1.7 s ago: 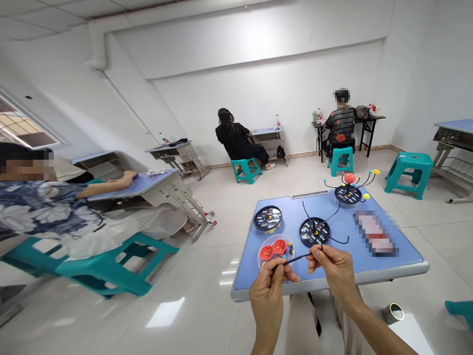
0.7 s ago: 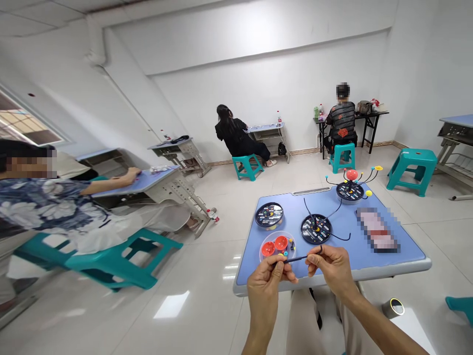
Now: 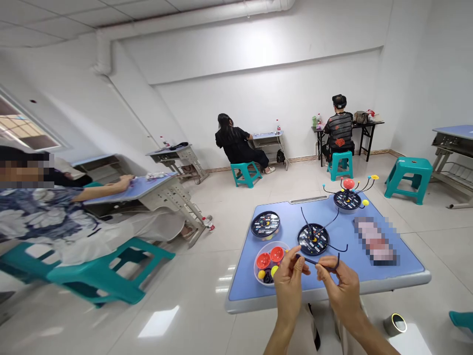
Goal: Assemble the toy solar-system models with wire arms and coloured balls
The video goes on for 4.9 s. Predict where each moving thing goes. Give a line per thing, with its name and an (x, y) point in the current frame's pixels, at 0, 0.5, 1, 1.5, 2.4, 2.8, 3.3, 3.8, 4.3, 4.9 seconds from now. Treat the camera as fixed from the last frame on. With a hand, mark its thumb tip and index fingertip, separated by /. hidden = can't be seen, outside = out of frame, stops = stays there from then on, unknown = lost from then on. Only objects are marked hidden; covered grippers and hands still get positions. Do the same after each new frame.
black wire arm: (318, 263) (306, 244) (301, 237) (300, 240) (304, 241) (303, 240) hidden hidden hidden hidden
left hand: (302, 258)/(303, 249) (308, 242)/(308, 233) (309, 230)/(306, 227) (308, 231)/(305, 230) (313, 242)/(309, 240) (325, 267)/(323, 264) (269, 283)/(264, 271) (268, 291)/(263, 278) (268, 292)/(263, 277) (251, 277)/(261, 274)
right hand: (319, 267)/(317, 271) (317, 251)/(308, 245) (317, 222)/(310, 223) (315, 225)/(311, 232) (317, 229)/(315, 234) (318, 227)/(315, 229) (293, 248)/(291, 253) (272, 265)/(271, 268) (269, 271)/(269, 272) (276, 253)/(277, 255)

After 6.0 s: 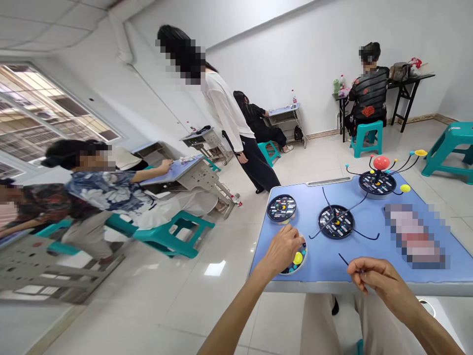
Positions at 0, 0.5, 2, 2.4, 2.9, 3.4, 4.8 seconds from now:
black wire arm: (346, 261) (348, 257) (361, 296) (345, 300) (347, 299) (344, 312) (347, 299)
small dark connector piece: hidden hidden (325, 287) (318, 286) (330, 300) (333, 292) (324, 287)
left hand: (299, 242)/(303, 246) (304, 241)/(304, 245) (325, 293)/(325, 279) (318, 294)/(319, 278) (329, 304)/(330, 294) (333, 301)/(333, 291) (324, 293)/(320, 281)
right hand: (359, 273)/(350, 277) (360, 259)/(350, 263) (352, 279)/(344, 281) (345, 284)/(341, 284) (345, 276)/(343, 282) (333, 283)/(331, 291) (346, 281)/(341, 288)

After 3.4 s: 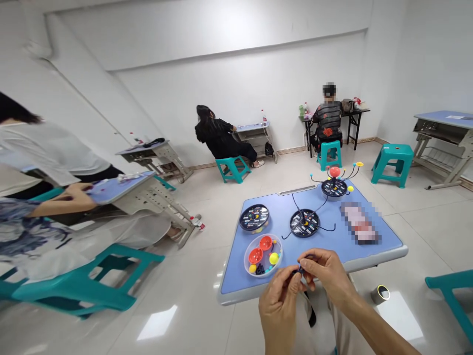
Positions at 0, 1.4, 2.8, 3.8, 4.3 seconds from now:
black wire arm: (302, 266) (306, 258) (311, 202) (311, 202) (310, 207)
small dark connector piece: (299, 270) (292, 266) (300, 210) (304, 209) (304, 212)
left hand: (299, 276)/(300, 270) (291, 270)/(290, 266) (299, 214)/(298, 205) (300, 213)/(303, 211) (301, 219)/(304, 217)
right hand: (298, 260)/(298, 269) (307, 255)/(305, 263) (306, 199)/(311, 203) (303, 206)/(308, 207) (306, 213)/(308, 212)

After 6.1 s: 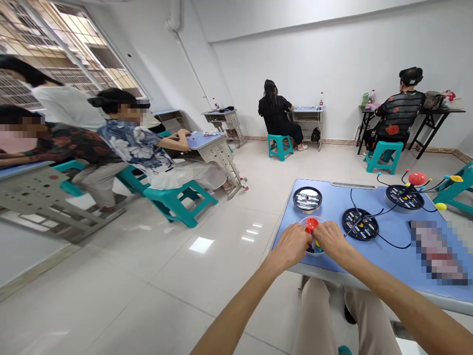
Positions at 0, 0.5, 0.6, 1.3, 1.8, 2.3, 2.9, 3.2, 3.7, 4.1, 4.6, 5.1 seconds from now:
black wire arm: hidden hidden hidden (358, 244) (373, 259) (403, 267) (408, 264) (403, 264) (398, 261) (389, 259) (378, 282) (391, 282)
small dark connector piece: hidden hidden hidden hidden (363, 275) (387, 279) (383, 273) (381, 271) (377, 269) (358, 262) (369, 270) (368, 269)
left hand: (303, 243)/(306, 253) (307, 248)/(312, 247) (307, 246)/(312, 246) (307, 243)/(311, 242) (364, 274)/(358, 265) (388, 278)/(386, 277) (382, 275)/(379, 269) (383, 276)/(379, 267) (385, 277)/(376, 264) (367, 268)/(362, 262) (373, 274)/(371, 272) (378, 274)/(375, 271)
right hand: (318, 237)/(319, 242) (322, 234)/(321, 238) (322, 232)/(320, 234) (359, 221)/(357, 232) (385, 236)/(374, 238) (410, 263)/(393, 259) (410, 263)/(395, 269) (403, 264)/(389, 271) (393, 263)/(383, 270) (393, 260)/(387, 279) (384, 277)/(382, 293) (385, 285)/(377, 277)

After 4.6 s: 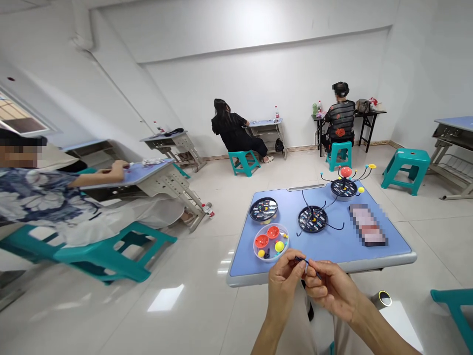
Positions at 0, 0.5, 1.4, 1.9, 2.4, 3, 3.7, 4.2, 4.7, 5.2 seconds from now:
black wire arm: (307, 266) (314, 263) (324, 250) (322, 252) (318, 248) (316, 251) (313, 260) (311, 264) (321, 257) (331, 244)
small dark connector piece: (302, 259) (298, 258) (298, 261) (294, 263) (294, 258) (300, 264) (295, 267) (300, 269) (310, 261) (321, 249)
left hand: (304, 261)/(304, 260) (304, 260)/(305, 258) (297, 262)/(297, 250) (291, 263)/(297, 259) (298, 261)/(298, 253) (305, 264)/(305, 259) (297, 270)/(297, 263) (301, 273)/(303, 266) (313, 265)/(311, 256) (322, 252)/(321, 249)
right hand: (309, 261)/(312, 274) (310, 267)/(304, 263) (322, 252)/(319, 258) (318, 255)/(316, 261) (314, 252)/(312, 258) (308, 258)/(306, 261) (312, 262)/(309, 273) (311, 262)/(308, 275) (315, 255)/(313, 266) (326, 248)/(325, 249)

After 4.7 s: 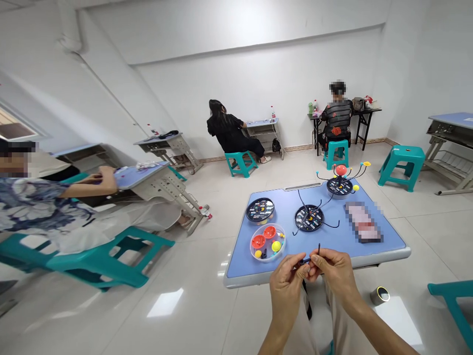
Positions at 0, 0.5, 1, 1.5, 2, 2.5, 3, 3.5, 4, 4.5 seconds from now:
black wire arm: (316, 255) (325, 242) (314, 204) (311, 204) (310, 206) (310, 210) hidden hidden hidden hidden
small dark connector piece: (305, 260) (316, 248) (307, 203) (305, 205) hidden hidden hidden hidden hidden hidden
left hand: (308, 264)/(306, 255) (316, 251)/(316, 248) (308, 204)/(313, 202) (304, 206)/(311, 206) (303, 209)/(311, 208) (305, 213)/(310, 214) (296, 209)/(300, 206) (248, 246)/(252, 248) (249, 250)/(255, 254) (263, 247)/(266, 253)
right hand: (310, 254)/(308, 265) (320, 246)/(320, 247) (313, 205)/(310, 208) (313, 206)/(309, 210) (312, 206)/(309, 211) (314, 212)/(309, 216) (312, 210)/(316, 207) (267, 252)/(263, 260) (269, 240)/(268, 247) (263, 230)/(259, 234)

